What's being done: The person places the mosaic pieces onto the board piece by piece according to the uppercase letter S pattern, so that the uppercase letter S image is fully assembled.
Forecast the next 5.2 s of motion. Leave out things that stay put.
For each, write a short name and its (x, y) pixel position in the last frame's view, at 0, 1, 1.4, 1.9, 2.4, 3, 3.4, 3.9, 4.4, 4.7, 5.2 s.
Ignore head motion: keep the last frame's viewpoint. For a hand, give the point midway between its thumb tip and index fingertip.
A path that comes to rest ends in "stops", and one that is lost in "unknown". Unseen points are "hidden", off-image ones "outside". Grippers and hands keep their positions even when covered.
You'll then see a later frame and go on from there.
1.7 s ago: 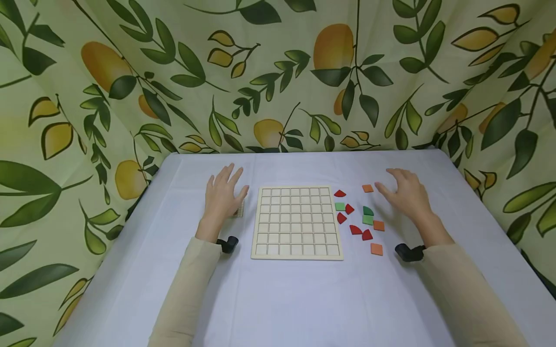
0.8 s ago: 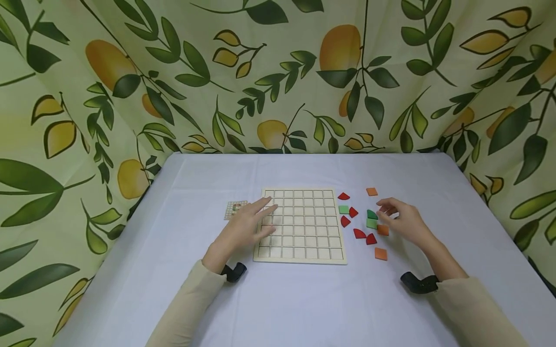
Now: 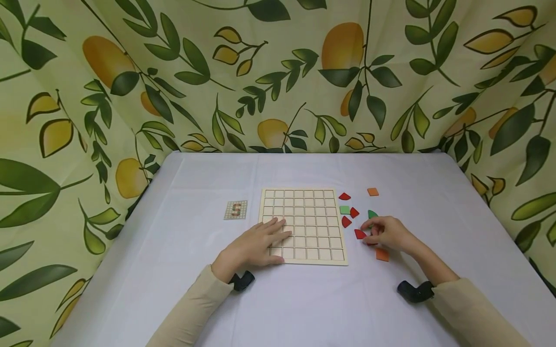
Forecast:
red quarter-circle mosaic piece: (360, 234) (360, 230) (355, 224) (347, 217) (336, 213) (325, 209) (318, 205) (310, 204) stops
right hand: (366, 239) (366, 235) (363, 228) (353, 221) (343, 216) (331, 212) (323, 208) (316, 206) stops

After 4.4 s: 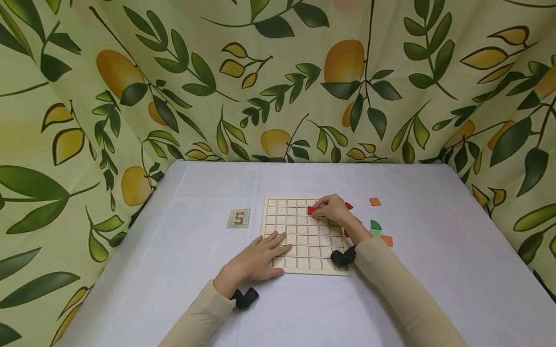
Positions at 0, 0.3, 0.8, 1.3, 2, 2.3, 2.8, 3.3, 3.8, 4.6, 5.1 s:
right hand: (315, 213) (315, 214) (315, 213) (327, 211) (367, 208) (376, 204) (382, 201) (382, 202) (383, 203) (382, 203) (377, 205)

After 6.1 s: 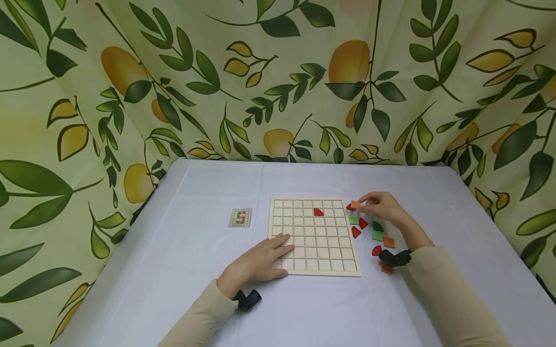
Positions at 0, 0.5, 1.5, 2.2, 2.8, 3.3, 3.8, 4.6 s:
orange square mosaic piece: (355, 205) (344, 206) (322, 209) (312, 208) (310, 210) stops
right hand: (362, 206) (350, 208) (328, 211) (317, 210) (314, 212) (313, 214) (313, 214) (320, 208)

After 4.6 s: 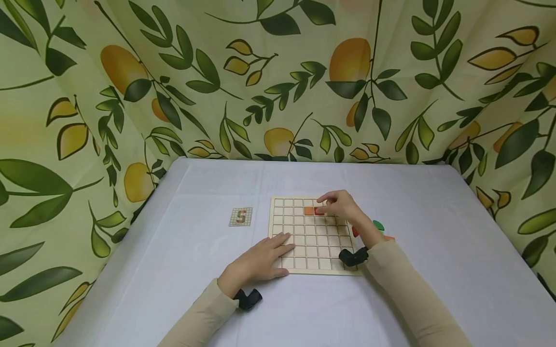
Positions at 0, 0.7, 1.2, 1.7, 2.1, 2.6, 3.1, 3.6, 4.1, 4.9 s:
right hand: (320, 207) (339, 211) (350, 217) (360, 226) (363, 234) (372, 243) (378, 250) (384, 253) (384, 254) (378, 249)

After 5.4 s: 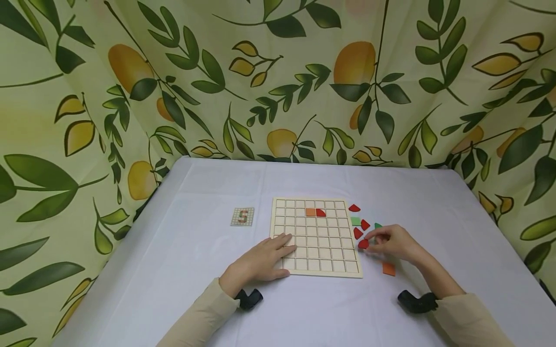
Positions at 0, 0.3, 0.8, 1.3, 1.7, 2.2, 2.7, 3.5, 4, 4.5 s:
red quarter-circle mosaic piece: (363, 245) (360, 242) (355, 238) (348, 234) (345, 230) (340, 226) (335, 222) (322, 215) (316, 212) (308, 210)
right hand: (370, 249) (367, 246) (361, 241) (355, 237) (352, 233) (347, 229) (341, 224) (329, 218) (322, 214) (314, 211)

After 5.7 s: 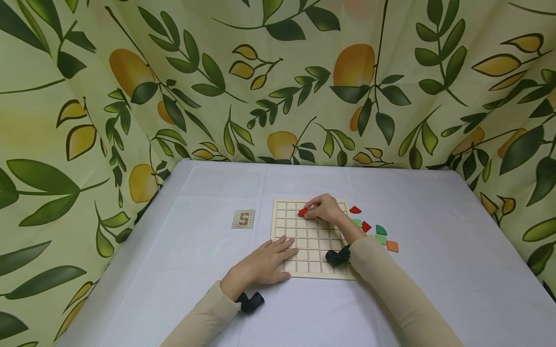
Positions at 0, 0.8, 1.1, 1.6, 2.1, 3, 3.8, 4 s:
right hand: (307, 213) (306, 215) (306, 214) (307, 214) (313, 216) (332, 219) (354, 220) (358, 220)

